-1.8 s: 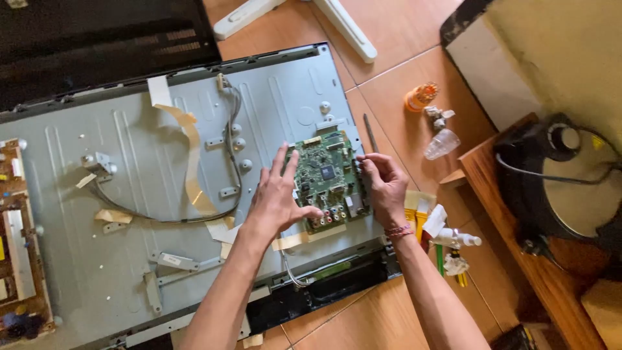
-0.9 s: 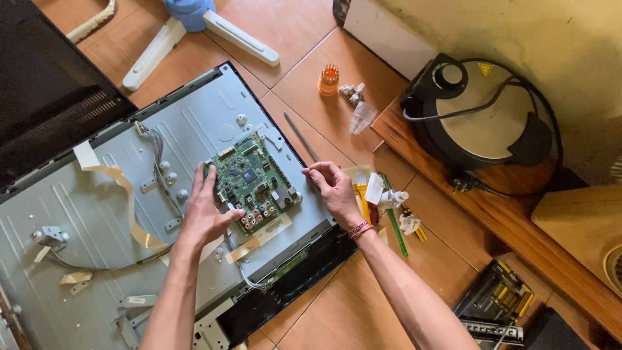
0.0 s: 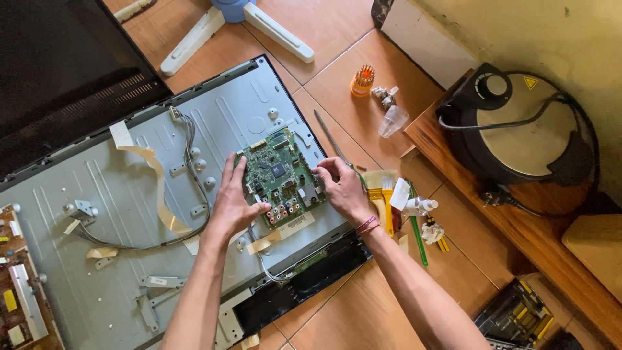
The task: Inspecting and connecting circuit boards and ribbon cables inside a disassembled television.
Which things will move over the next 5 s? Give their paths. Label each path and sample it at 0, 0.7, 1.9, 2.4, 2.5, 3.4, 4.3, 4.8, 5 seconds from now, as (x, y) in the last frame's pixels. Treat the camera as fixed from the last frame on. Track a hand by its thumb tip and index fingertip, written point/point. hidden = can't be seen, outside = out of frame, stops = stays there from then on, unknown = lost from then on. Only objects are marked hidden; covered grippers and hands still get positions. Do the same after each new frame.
right hand: (317, 170)/(314, 167) (317, 174)/(313, 169) (324, 167)/(321, 166) (324, 166)/(320, 166) (323, 166)/(321, 168) (326, 173)/(324, 172) (325, 171)/(322, 167) (328, 167)/(325, 164) (330, 169)/(327, 166)

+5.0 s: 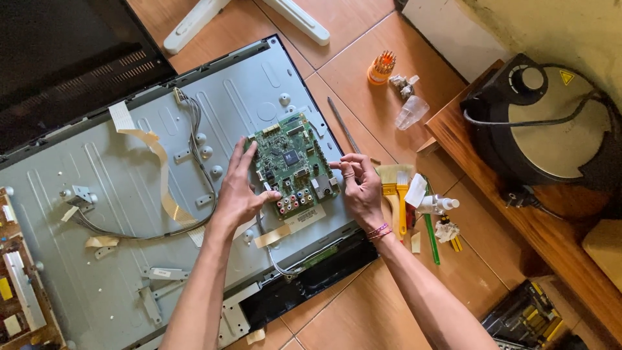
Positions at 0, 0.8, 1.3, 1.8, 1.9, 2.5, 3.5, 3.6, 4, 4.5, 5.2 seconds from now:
small metal screw: (328, 164) (327, 164) (329, 162) (333, 163) (334, 164) (332, 161) (301, 115) stops
right hand: (343, 163)/(339, 159) (339, 161)/(338, 159) (341, 160)/(339, 158) (337, 162)/(336, 160) (338, 162)/(336, 159) (337, 162)/(336, 159) (303, 121)/(301, 113) (302, 120)/(299, 113) (306, 120)/(299, 116) (307, 124)/(300, 117) (304, 120)/(296, 115)

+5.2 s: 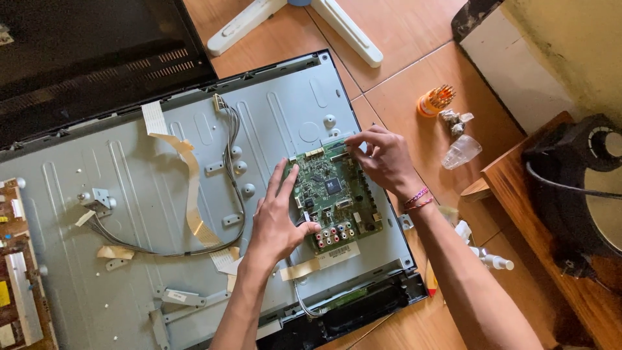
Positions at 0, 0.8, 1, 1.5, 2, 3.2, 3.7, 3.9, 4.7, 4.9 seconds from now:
green circuit board: (334, 194) (335, 193) (334, 193) (335, 193) (336, 194) (336, 194) (335, 194) (336, 194) (343, 224) (343, 224)
small metal screw: (346, 144) (348, 144) (348, 144) (350, 141) (349, 143) (349, 146) (349, 145) (349, 146) (348, 170) (292, 222)
left hand: (321, 229)/(297, 167) (322, 228)/(297, 166) (321, 228)/(298, 167) (322, 227)/(298, 165) (322, 228)/(299, 166) (322, 227)/(299, 167) (322, 227)/(299, 165) (323, 227)/(299, 166) (313, 235)/(287, 192) (245, 268)/(240, 250)
right hand: (351, 146)/(345, 140) (358, 147)/(351, 144) (355, 148)/(350, 144) (356, 148)/(350, 141) (355, 148)/(351, 144) (351, 148)/(355, 147) (349, 146)/(351, 147) (351, 147)/(354, 146) (350, 180)/(349, 167) (297, 225)/(294, 216)

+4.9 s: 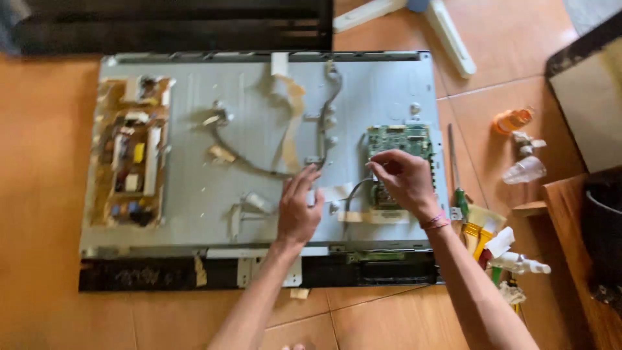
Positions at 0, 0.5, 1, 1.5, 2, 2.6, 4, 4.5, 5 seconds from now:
small metal screw: (368, 163) (249, 228) (204, 226) (153, 284) hidden hidden hidden hidden hidden
left hand: (318, 191)/(321, 173) (170, 277)/(168, 261) (154, 317)/(143, 303) (156, 323)/(139, 308) (157, 319)/(136, 306) (158, 319)/(138, 305) (162, 318)/(141, 308) (173, 309)/(162, 294) (181, 320)/(167, 302)
right hand: (372, 167)/(371, 159) (254, 227)/(252, 225) (206, 228)/(208, 224) (157, 283)/(150, 283) (166, 286)/(165, 284) (166, 285)/(161, 284) (161, 278)/(160, 276) (182, 279)/(176, 280) (174, 263)/(179, 266)

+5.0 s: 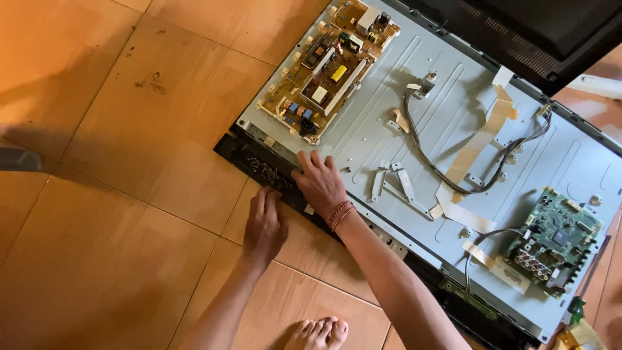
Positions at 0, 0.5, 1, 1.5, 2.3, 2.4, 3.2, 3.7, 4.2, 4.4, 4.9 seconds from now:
green circuit board: (554, 241) (554, 241) (554, 241) (554, 241) (557, 224) (556, 224) (557, 226) stops
small metal screw: hidden (362, 157) (518, 214) (605, 244) (596, 211) (589, 213) (586, 213) (606, 214) (598, 212) stops
left hand: (278, 219)/(281, 198) (331, 200)/(341, 194) (459, 239)/(479, 225) (506, 230)/(511, 203) (513, 245)/(526, 216) (514, 246)/(526, 217) stops
right hand: (300, 173)/(303, 177) (362, 158)/(363, 159) (516, 220)/(521, 213) (603, 248)/(605, 242) (593, 217)/(597, 211) (589, 216)/(589, 210) (590, 218)/(585, 213) (603, 218)/(607, 213) (593, 216)/(600, 214) stops

